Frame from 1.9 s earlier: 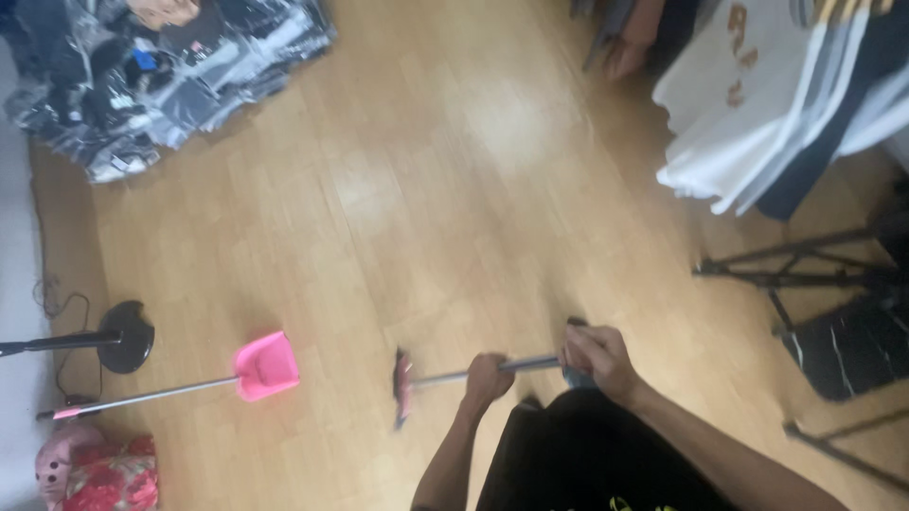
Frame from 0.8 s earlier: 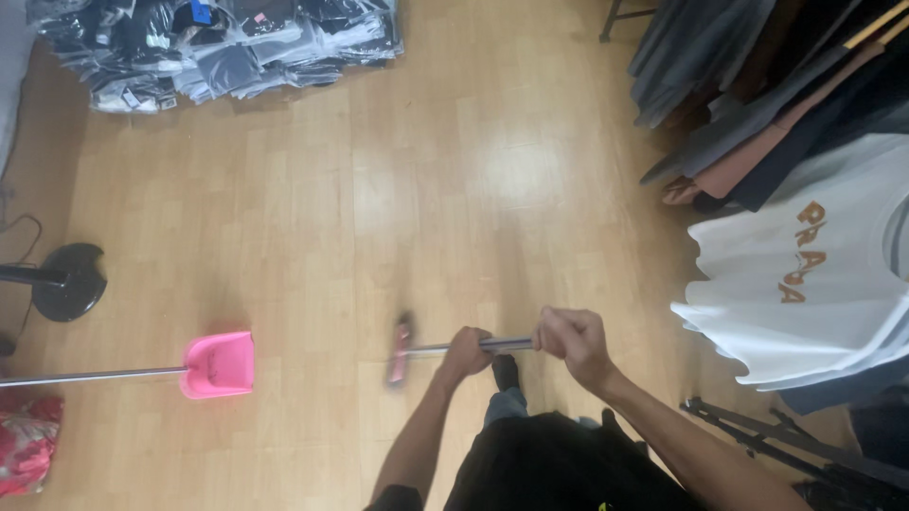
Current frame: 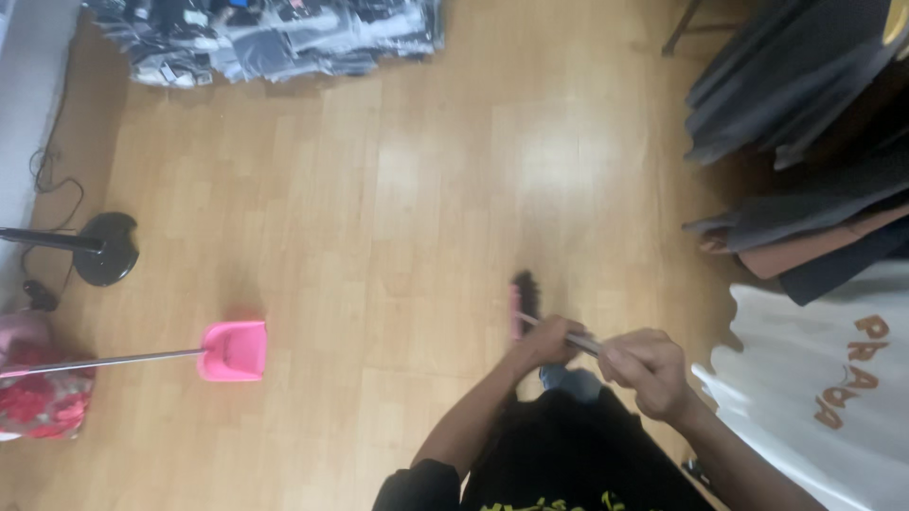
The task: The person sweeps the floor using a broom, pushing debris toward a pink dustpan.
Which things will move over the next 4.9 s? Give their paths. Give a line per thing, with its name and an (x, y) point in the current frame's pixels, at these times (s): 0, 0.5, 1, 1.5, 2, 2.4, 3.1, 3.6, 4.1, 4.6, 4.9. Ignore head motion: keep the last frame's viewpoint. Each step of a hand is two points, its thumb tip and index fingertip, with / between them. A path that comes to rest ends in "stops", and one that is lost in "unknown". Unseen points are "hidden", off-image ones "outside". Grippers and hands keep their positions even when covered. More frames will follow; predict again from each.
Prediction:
pink broom with metal handle: (533, 321) (567, 243) (549, 218) (520, 116) (499, 136) (535, 52) (474, 63) outside outside outside outside
left hand: (586, 350)/(586, 345) (613, 270)/(607, 273) (607, 242)/(600, 240) (586, 149)/(571, 160) (546, 168)/(544, 167) (588, 80)/(583, 86) (518, 91)/(515, 91) outside outside outside outside
right hand: (617, 350)/(632, 384) (716, 268)/(728, 307) (695, 171)/(703, 209) (604, 57)/(622, 95) (587, 37)/(600, 67) outside outside outside outside outside outside

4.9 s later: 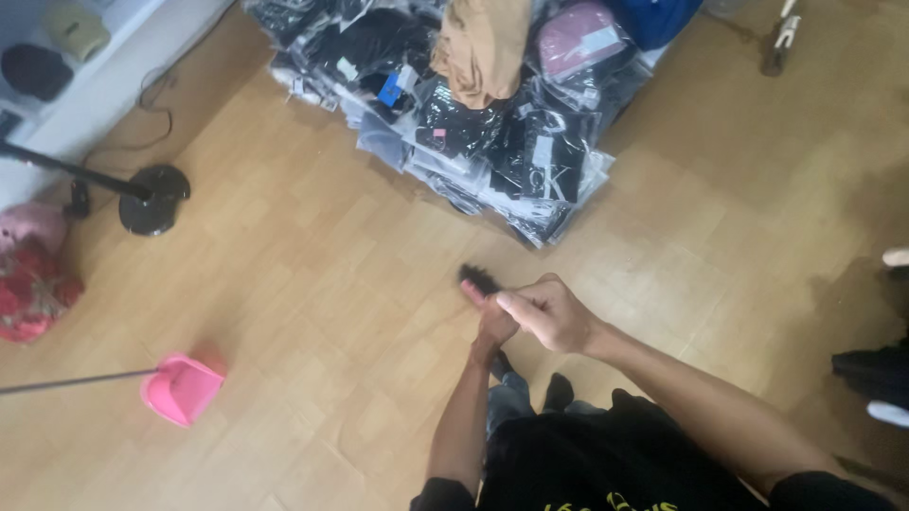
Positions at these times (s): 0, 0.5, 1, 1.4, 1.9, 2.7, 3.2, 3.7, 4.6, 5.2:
pink broom with metal handle: (484, 297) (352, 430) (322, 236) (320, 288) (229, 219) (179, 321) (91, 140) (87, 254) (8, 422) (230, 374)
left hand: (532, 304)/(532, 306) (411, 380)/(411, 374) (388, 244)/(385, 253) (379, 274)/(370, 280) (299, 211)/(298, 203) (240, 291)/(241, 290) (166, 130)/(173, 143) (136, 223)/(139, 235) (66, 367)/(75, 371) (246, 374)/(255, 365)
right hand: (504, 301)/(527, 330) (389, 298)/(416, 321) (298, 282)/(332, 270) (308, 239)/(331, 242) (242, 101)/(276, 110) (151, 192)/(174, 204) (44, 126)/(64, 119) (16, 118)/(48, 119) outside (87, 476)/(98, 441)

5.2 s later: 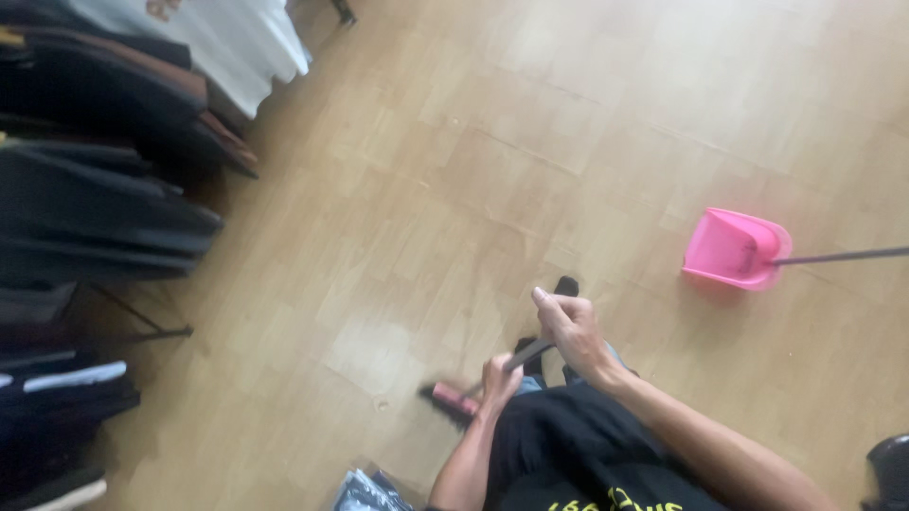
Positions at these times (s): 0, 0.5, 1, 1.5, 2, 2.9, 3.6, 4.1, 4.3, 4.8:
pink broom with metal handle: (477, 390) (569, 154) (507, 222) (384, 182) (311, 177) (336, 16) outside outside outside outside
left hand: (520, 354)/(516, 363) (632, 159)/(622, 175) (560, 201)/(561, 217) (455, 158)/(463, 153) (387, 170)/(390, 183) (399, 62)/(397, 75) outside outside outside outside
right hand: (540, 291)/(549, 328) (718, 129)/(707, 153) (605, 91)/(622, 131) outside/(506, 39) (319, 69)/(329, 109) outside outside outside outside outside

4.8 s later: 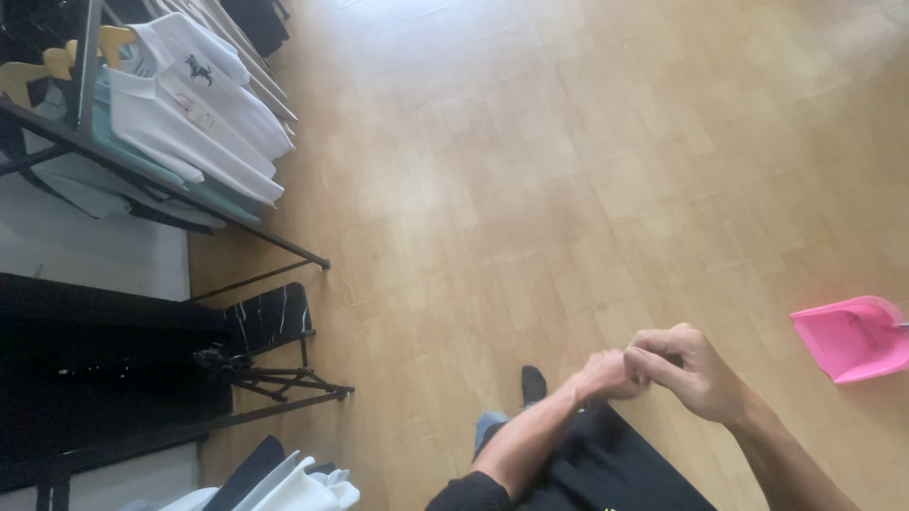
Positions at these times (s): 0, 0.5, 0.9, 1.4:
pink broom with metal handle: (505, 276) (516, 207) (495, 270) (385, 90)
left hand: (645, 383)/(639, 380) (575, 235)/(560, 246) (566, 271)/(570, 267) (444, 124)/(433, 136)
right hand: (633, 352)/(636, 376) (676, 255)/(654, 269) (506, 173)/(509, 193) (449, 53)/(446, 89)

